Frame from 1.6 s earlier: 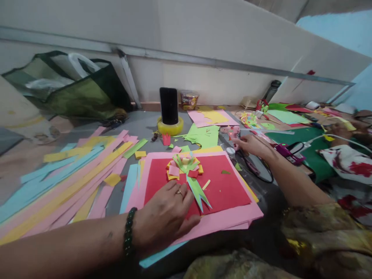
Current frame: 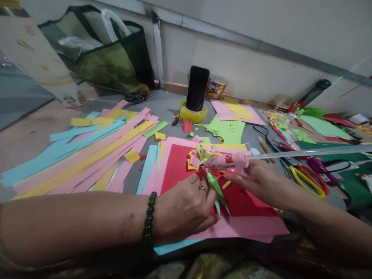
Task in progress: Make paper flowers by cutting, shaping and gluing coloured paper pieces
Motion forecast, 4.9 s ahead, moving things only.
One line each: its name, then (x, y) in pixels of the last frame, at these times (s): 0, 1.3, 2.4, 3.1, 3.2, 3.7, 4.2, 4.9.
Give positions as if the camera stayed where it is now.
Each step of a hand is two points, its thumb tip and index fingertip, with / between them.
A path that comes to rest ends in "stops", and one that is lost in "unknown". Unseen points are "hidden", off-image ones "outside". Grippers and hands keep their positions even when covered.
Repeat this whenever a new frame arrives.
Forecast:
pink hot glue gun: (231, 162) (237, 168) (282, 116) (267, 137) stops
green fringed paper piece: (212, 129) (212, 129) (212, 129) (212, 129) (212, 129) (213, 126) (220, 126) (203, 122)
left hand: (220, 215)/(207, 199) (221, 217)/(211, 194) (218, 215)/(204, 200) (218, 216)/(204, 199) (218, 216)/(206, 199) (217, 217)/(204, 197) (220, 172)/(215, 160) (213, 134)/(197, 141)
right hand: (221, 171)/(250, 185) (226, 177)/(259, 193) (267, 124)/(275, 137) (261, 147)/(271, 159) (256, 149)/(267, 161) (216, 134)/(216, 134) (227, 135)/(229, 141) (201, 143)/(214, 135)

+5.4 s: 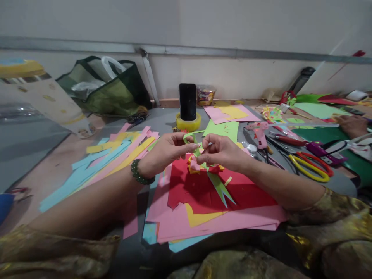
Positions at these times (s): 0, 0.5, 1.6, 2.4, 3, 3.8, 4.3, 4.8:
green fringed paper piece: (194, 143) (200, 155) (201, 158) stops
left hand: (206, 146)/(194, 149) (203, 151)/(193, 156) (195, 153)/(194, 150) (208, 190)/(196, 174) (210, 191)/(196, 175) (210, 191)/(196, 173) stops
right hand: (197, 161)/(205, 149) (214, 159)/(212, 163) (214, 170)/(205, 172) (214, 169)/(202, 171) (216, 171)/(201, 173) (215, 169)/(197, 170) stops

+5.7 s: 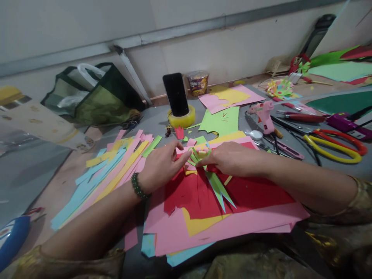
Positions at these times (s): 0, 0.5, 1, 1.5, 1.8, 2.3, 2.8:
left hand: (190, 154)/(181, 154) (192, 166)/(187, 155) (192, 166)/(188, 156) (193, 166)/(188, 154) (192, 166)/(188, 157) (193, 167)/(187, 158) (193, 167)/(189, 143)
right hand: (212, 166)/(197, 168) (213, 162)/(198, 163) (213, 165)/(196, 167) (214, 165)/(198, 167) (213, 162)/(195, 164) (215, 166)/(203, 169) (200, 146)/(215, 148)

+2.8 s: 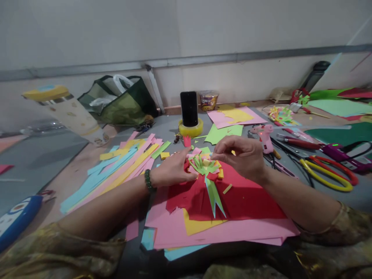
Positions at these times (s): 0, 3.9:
right hand: (208, 153)/(219, 156) (244, 109)/(241, 113)

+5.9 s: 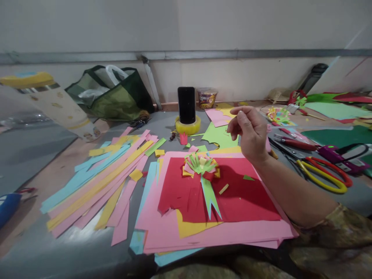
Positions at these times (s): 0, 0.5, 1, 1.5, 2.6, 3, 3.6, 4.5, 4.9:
right hand: (239, 109)/(232, 115) (215, 124)/(211, 128) (201, 146)/(201, 144) (202, 144)/(201, 143) (198, 149)/(198, 146) (200, 143)/(203, 143) (205, 132)/(209, 134) (210, 126)/(210, 128) (218, 116)/(220, 126)

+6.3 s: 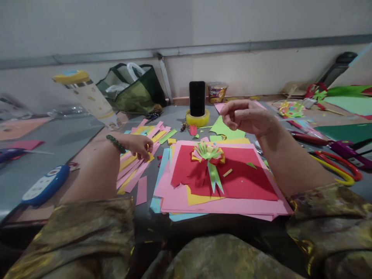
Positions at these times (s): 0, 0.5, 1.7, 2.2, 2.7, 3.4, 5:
small yellow paper square: (149, 157) (170, 138) (194, 139) (190, 133) (191, 142) (192, 137) (196, 141)
left hand: (148, 160)/(147, 154) (173, 140)/(169, 134) (199, 139)/(192, 139) (192, 136)/(187, 131) (195, 133)/(196, 134) (196, 135)/(187, 136) (201, 144)/(191, 142)
right hand: (222, 110)/(223, 114) (214, 122)/(213, 120) (198, 138)/(199, 134) (196, 134)/(200, 131) (195, 137)/(192, 142) (226, 104)/(221, 108) unknown

